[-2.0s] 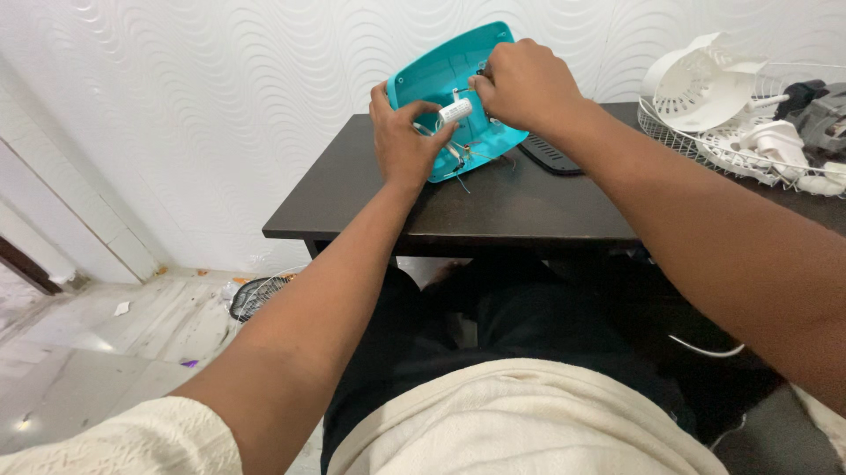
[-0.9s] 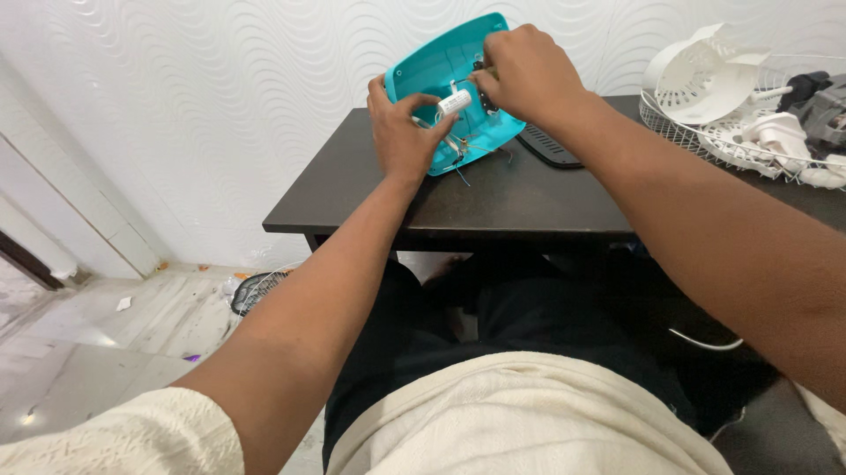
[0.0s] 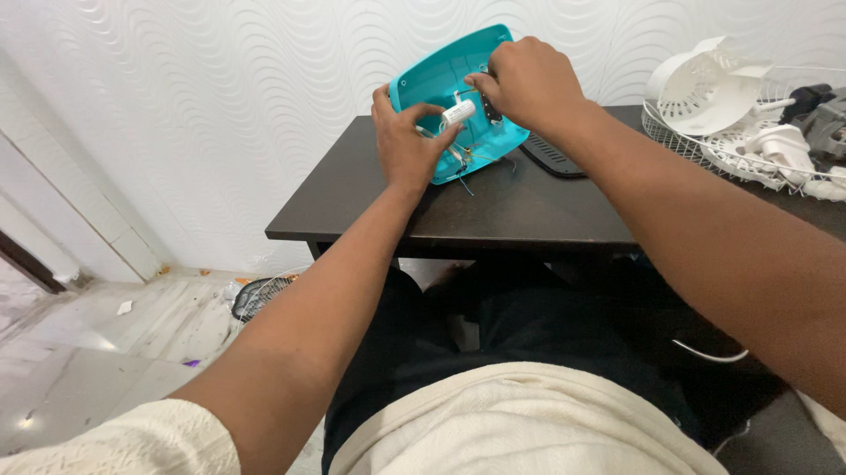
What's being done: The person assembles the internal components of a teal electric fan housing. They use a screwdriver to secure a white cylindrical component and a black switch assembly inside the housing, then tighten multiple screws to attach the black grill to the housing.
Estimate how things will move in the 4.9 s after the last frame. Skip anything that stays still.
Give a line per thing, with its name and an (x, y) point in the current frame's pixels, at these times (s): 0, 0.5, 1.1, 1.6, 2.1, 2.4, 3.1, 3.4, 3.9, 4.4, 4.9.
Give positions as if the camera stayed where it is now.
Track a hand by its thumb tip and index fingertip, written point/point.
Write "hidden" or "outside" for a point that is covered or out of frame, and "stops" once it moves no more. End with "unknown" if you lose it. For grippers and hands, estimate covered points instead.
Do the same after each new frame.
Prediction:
teal fan base housing: (460, 104) (460, 104) (456, 102) (458, 104) (456, 103) (456, 103) (457, 103) (464, 99) (466, 105) (463, 98) (427, 72)
yellow-handled screwdriver: (476, 88) (484, 80) (482, 86) (474, 90) (474, 93) (477, 98) (481, 109) (514, 116) (620, 150) (578, 157) (508, 96)
left hand: (462, 132)/(441, 120) (462, 131)/(441, 118) (466, 130)/(440, 116) (463, 130)/(441, 118) (462, 129)/(439, 117) (460, 130)/(439, 117) (459, 129)/(437, 116) (461, 118)/(439, 104) (441, 112)/(427, 73) (397, 94)/(400, 119) (351, 103)/(375, 111)
right hand: (478, 88)/(506, 93) (474, 89)/(492, 79) (480, 100)/(487, 88) (477, 91)/(489, 88) (475, 89)/(487, 107) (477, 90)/(481, 103) (481, 95)/(475, 117) (518, 106)/(508, 135) (603, 157)/(619, 154) (561, 167)/(581, 177) (484, 115)/(484, 110)

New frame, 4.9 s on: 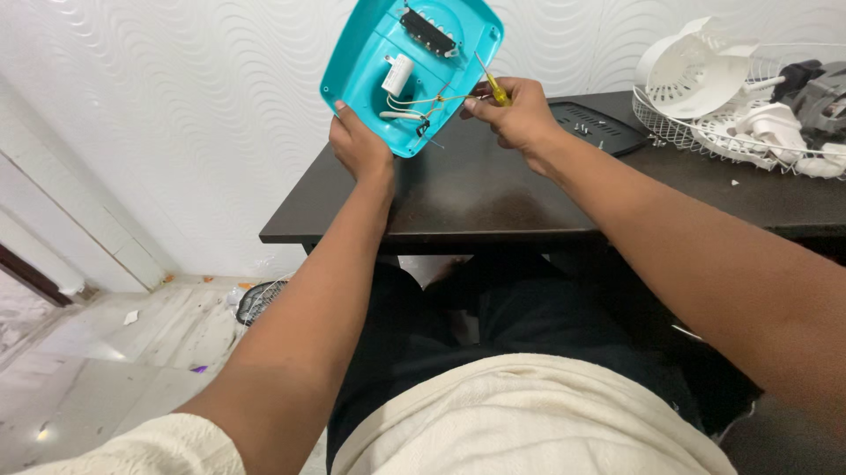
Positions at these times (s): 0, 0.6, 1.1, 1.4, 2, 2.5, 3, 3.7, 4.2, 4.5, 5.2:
teal fan base housing: (412, 66) (464, 97) (443, 85) (414, 63) (370, 48) (366, 53) (380, 49) (375, 52) (378, 51) (370, 55) (417, 47)
yellow-handled screwdriver: (494, 86) (532, 31) (471, 108) (436, 131) (417, 137) (452, 108) (432, 103) (444, 117) (446, 132) (451, 130) (455, 124)
left hand: (337, 101)/(363, 107) (393, 90)/(395, 116) (373, 94)/(380, 113) (345, 98)/(353, 107) (372, 94)/(413, 98) (395, 100)/(400, 100) (403, 100)/(406, 102) (396, 97)/(402, 102) (405, 102)/(402, 102) (408, 111)/(390, 106) (431, 108)/(428, 106)
right hand: (472, 106)/(471, 101) (503, 47)/(510, 43) (463, 124)/(475, 108) (424, 145)/(436, 134) (410, 151)/(407, 135) (454, 121)/(450, 118) (424, 115)/(427, 106) (430, 128)/(441, 124) (439, 148)/(449, 133) (436, 136)/(453, 129) (443, 128)/(448, 121)

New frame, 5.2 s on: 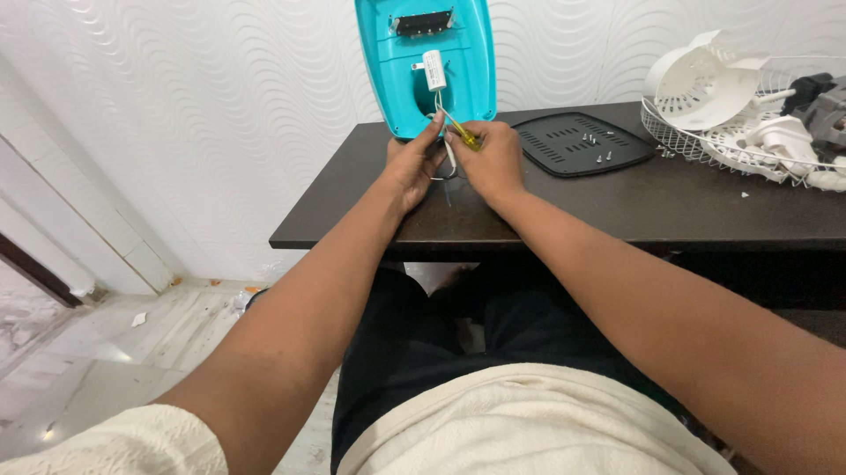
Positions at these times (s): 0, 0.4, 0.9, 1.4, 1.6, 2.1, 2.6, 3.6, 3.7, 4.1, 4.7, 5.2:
teal fan base housing: (426, 58) (424, 59) (440, 69) (435, 97) (446, 103) (443, 103) (443, 103) (443, 103) (443, 103) (443, 103) (434, 104) (402, 112)
yellow-handled screwdriver: (463, 132) (462, 132) (567, 116) (620, 141) (623, 141) (635, 135) (634, 137) (634, 132) (628, 135) (623, 134) (627, 134) (635, 124)
left hand: (439, 117)/(436, 114) (444, 126)/(434, 123) (436, 136)/(414, 120) (398, 147)/(380, 118) (396, 134)/(378, 108) (430, 100)/(411, 48) (602, 156)/(596, 143) (542, 132)/(536, 121) (541, 135)/(536, 122) (536, 159)/(529, 136) (482, 169)/(481, 155) (449, 164)/(441, 160)
right hand: (450, 136)/(455, 129) (447, 137)/(470, 125) (551, 120)/(559, 121) (606, 162)/(620, 142) (609, 160)/(612, 147) (621, 153)/(621, 143) (616, 159)/(619, 149) (618, 151)/(619, 144) (610, 155)/(611, 146) (605, 160)/(609, 156) (606, 160)/(615, 158) (616, 139)/(622, 134)

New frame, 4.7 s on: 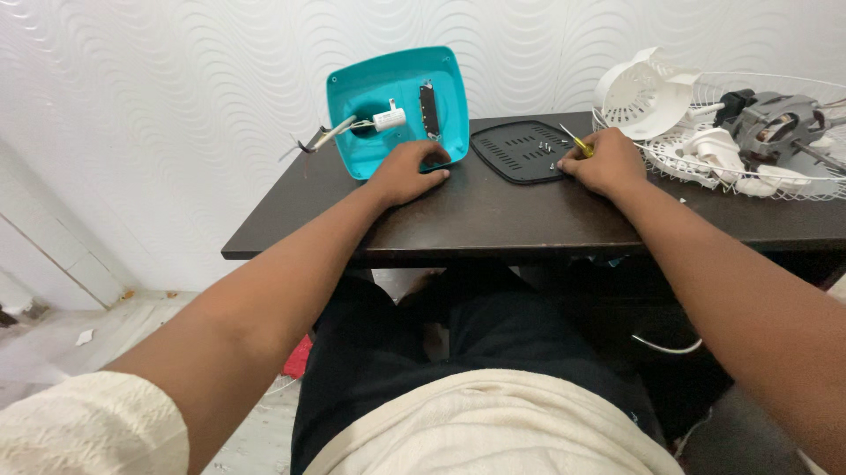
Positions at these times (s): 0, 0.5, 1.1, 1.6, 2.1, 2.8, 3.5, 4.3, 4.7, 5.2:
teal fan base housing: (398, 112) (365, 120) (366, 120) (380, 122) (388, 112) (391, 112) (396, 106) (415, 106) (425, 106) (426, 107)
yellow-handled screwdriver: (579, 142) (586, 133) (464, 170) (463, 138) (463, 145) (468, 142) (452, 155) (444, 169) stops
left hand: (445, 175)/(445, 161) (413, 170)/(405, 166) (396, 142)/(397, 149) (414, 151)/(397, 132) (413, 165)/(408, 128) (412, 166)/(409, 126) (407, 155)/(405, 133) (411, 164)/(403, 150) (415, 172)/(403, 152) (417, 174)/(408, 126)
right hand: (561, 167)/(570, 165) (569, 147)/(574, 143) (460, 173)/(456, 165) (444, 147)/(440, 147) (442, 165)/(437, 161) (443, 163)/(438, 158) (430, 175)/(429, 175) (437, 180)/(432, 174) stops

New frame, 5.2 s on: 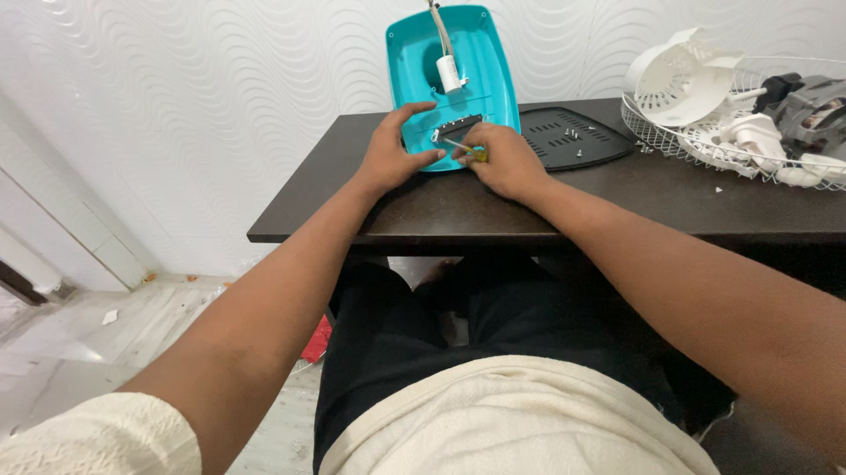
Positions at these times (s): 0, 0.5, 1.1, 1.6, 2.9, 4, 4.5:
yellow-handled screwdriver: (471, 150) (484, 117) (469, 122) (463, 124) (455, 129) (474, 133) (468, 109)
left hand: (441, 157)/(433, 107) (438, 150)/(428, 127) stops
right hand: (464, 163)/(459, 156) (456, 140)/(457, 132) (444, 142)/(447, 131) (442, 143)/(446, 133) (444, 136)/(445, 129) (480, 144)/(483, 130) (460, 116)/(460, 103)

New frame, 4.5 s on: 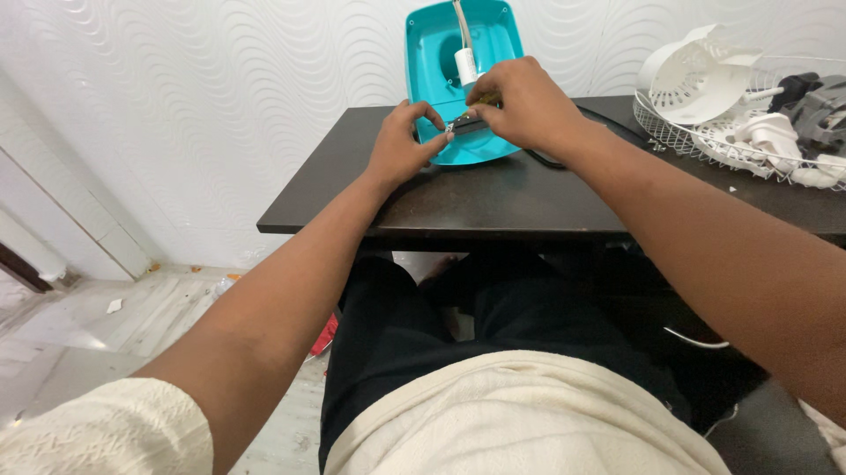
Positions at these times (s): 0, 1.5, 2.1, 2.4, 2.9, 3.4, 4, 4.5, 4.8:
yellow-handled screwdriver: (478, 106) (469, 109) (459, 111) (463, 99) (462, 103) (461, 109) (464, 112) (464, 118) (470, 105)

